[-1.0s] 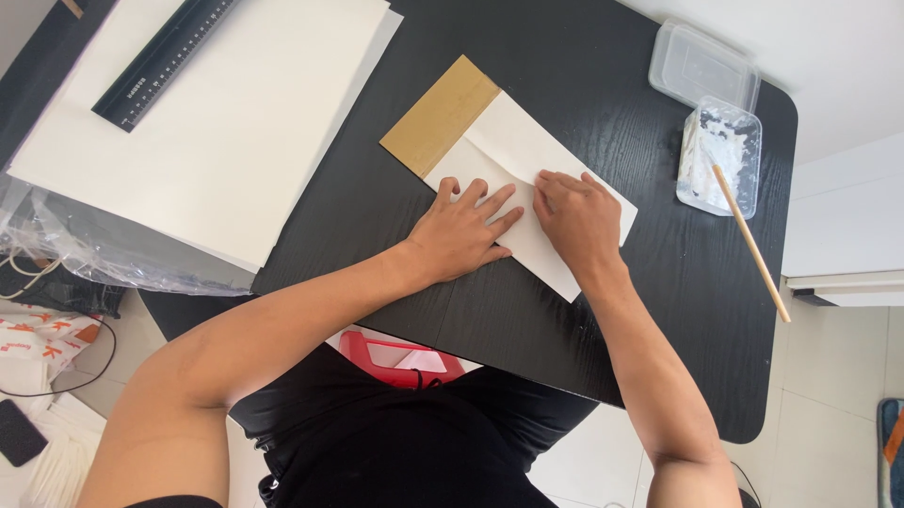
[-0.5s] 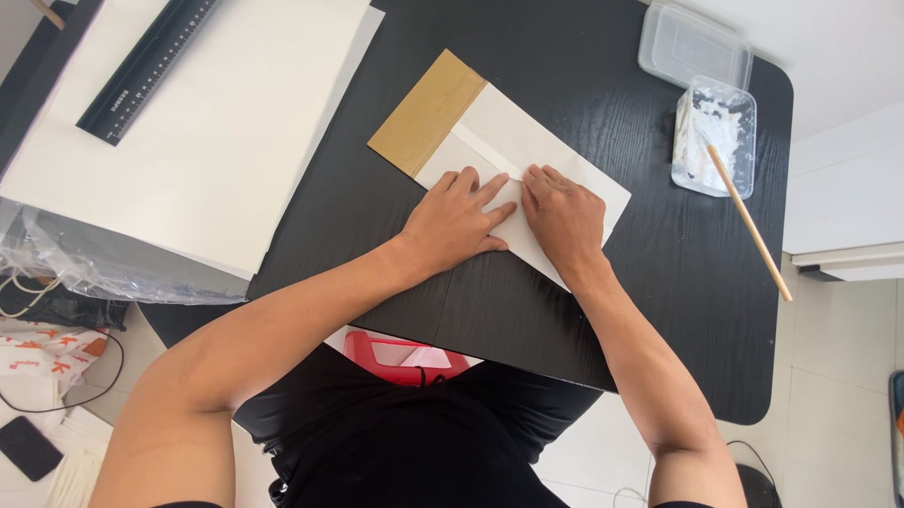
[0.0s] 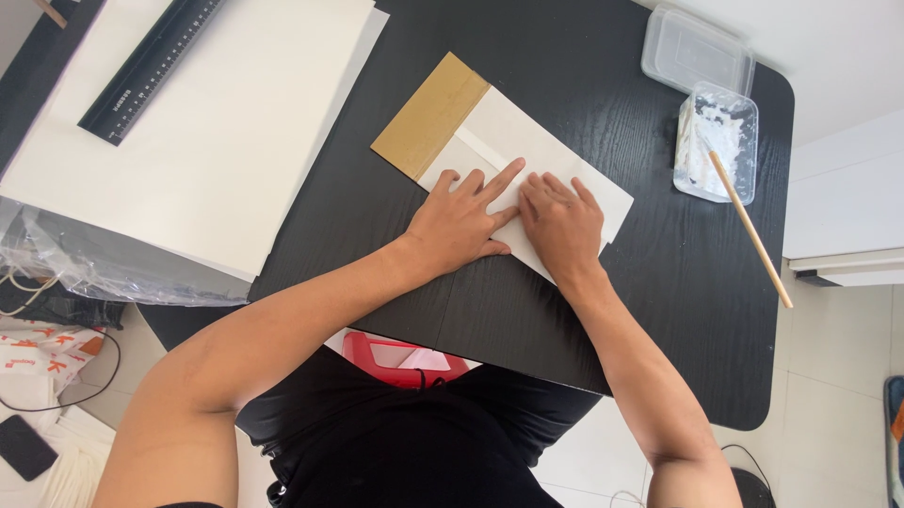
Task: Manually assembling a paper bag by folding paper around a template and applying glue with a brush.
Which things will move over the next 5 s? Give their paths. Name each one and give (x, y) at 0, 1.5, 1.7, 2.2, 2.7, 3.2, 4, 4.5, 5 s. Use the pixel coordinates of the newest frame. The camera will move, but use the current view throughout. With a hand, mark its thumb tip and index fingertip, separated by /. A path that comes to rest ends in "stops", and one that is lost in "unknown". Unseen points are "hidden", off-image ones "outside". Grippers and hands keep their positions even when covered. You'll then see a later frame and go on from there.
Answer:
white paper sheet: (525, 188) (525, 189) (524, 187) (523, 189) (524, 189) (526, 190) (523, 186) (509, 203) (532, 178)
brown cardboard template: (431, 116) (431, 116) (431, 116) (431, 116) (431, 116) (425, 126) (424, 125) (412, 133) (413, 129)
left hand: (508, 251)/(516, 209) (510, 251)/(521, 190) (510, 251)/(513, 196) (513, 252)/(519, 195) (513, 251)/(519, 196) (513, 251)/(517, 194) (518, 253)/(518, 196) (495, 273)/(503, 213) (509, 249)/(497, 212)
right hand: (525, 194)/(525, 183) (465, 117)/(497, 91) (487, 137)/(526, 118) (538, 185)/(586, 171) (578, 212)/(623, 204) (469, 279)/(518, 228) (537, 313)/(588, 289) (538, 279)/(573, 250) (601, 188)/(632, 171)

